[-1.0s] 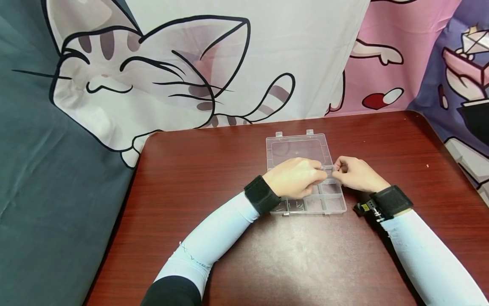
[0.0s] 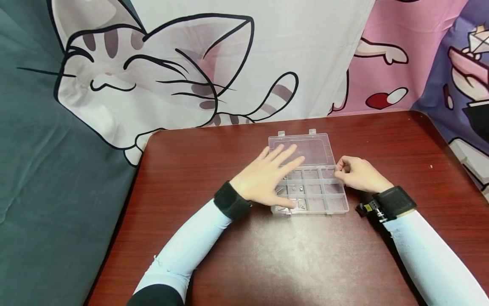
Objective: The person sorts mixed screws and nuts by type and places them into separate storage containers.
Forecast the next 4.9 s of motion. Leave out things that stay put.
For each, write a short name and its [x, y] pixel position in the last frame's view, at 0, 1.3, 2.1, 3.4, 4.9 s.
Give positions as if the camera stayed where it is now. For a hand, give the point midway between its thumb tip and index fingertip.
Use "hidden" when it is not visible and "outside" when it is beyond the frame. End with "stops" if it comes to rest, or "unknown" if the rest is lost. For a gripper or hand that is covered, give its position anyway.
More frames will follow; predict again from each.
small silver screw: hidden [233, 215] [234, 214] [266, 181] [328, 176]
left hand: [294, 181] [222, 218] [222, 217] [250, 187] [309, 181]

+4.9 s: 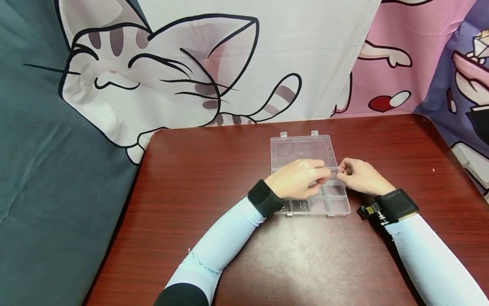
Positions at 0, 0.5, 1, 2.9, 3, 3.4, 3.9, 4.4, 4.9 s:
small silver screw: hidden hidden hidden [244, 200] [244, 199] [244, 194] [252, 184] [280, 177] [313, 176]
left hand: [311, 182] [330, 187] [314, 186] [236, 197] [235, 196] [232, 193] [237, 188] [263, 182] [295, 181]

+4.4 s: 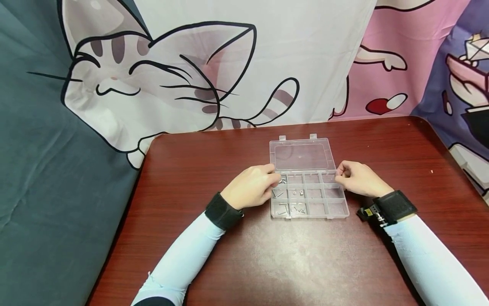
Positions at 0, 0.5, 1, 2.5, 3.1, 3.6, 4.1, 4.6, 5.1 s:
small silver screw: [280, 180] [312, 178] [328, 182] hidden hidden hidden hidden hidden hidden
small silver screw: hidden hidden hidden hidden hidden [245, 210] [246, 213] [248, 212] [257, 200]
left hand: [263, 185] [294, 183] [311, 187] [286, 193] [245, 207] [237, 209] [234, 213] [236, 211] [241, 203]

